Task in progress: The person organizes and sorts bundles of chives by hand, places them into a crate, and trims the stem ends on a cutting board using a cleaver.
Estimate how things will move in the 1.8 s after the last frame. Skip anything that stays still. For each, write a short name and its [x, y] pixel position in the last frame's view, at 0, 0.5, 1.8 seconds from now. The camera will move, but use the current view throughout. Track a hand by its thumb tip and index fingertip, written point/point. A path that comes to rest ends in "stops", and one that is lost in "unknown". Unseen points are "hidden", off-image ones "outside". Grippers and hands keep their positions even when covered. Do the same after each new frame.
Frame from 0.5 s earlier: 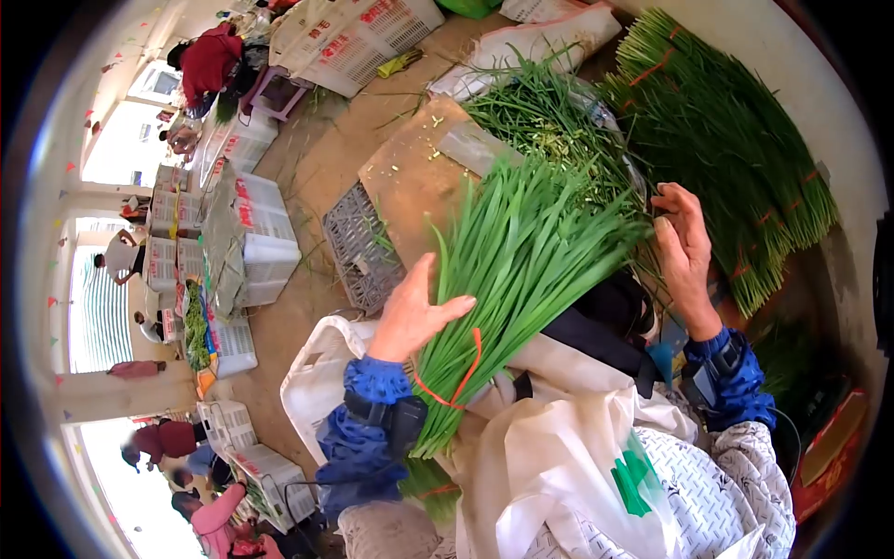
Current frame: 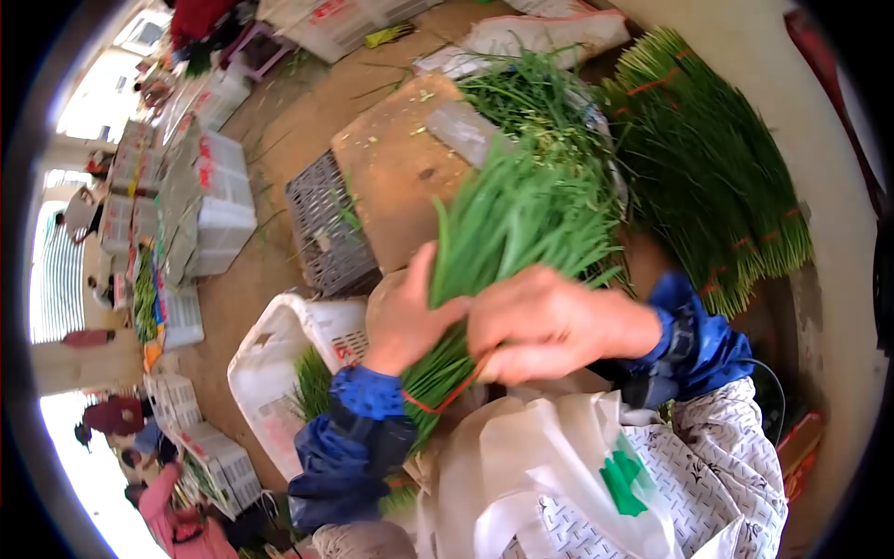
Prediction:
bundle of green chives tied with an orange band: [482, 273] [504, 264] [443, 284]
left hand: [465, 303]/[428, 245] [461, 286]/[444, 228] [413, 299]/[382, 246]
right hand: [489, 376]/[490, 359] [496, 360]/[490, 316] [473, 360]/[454, 313]

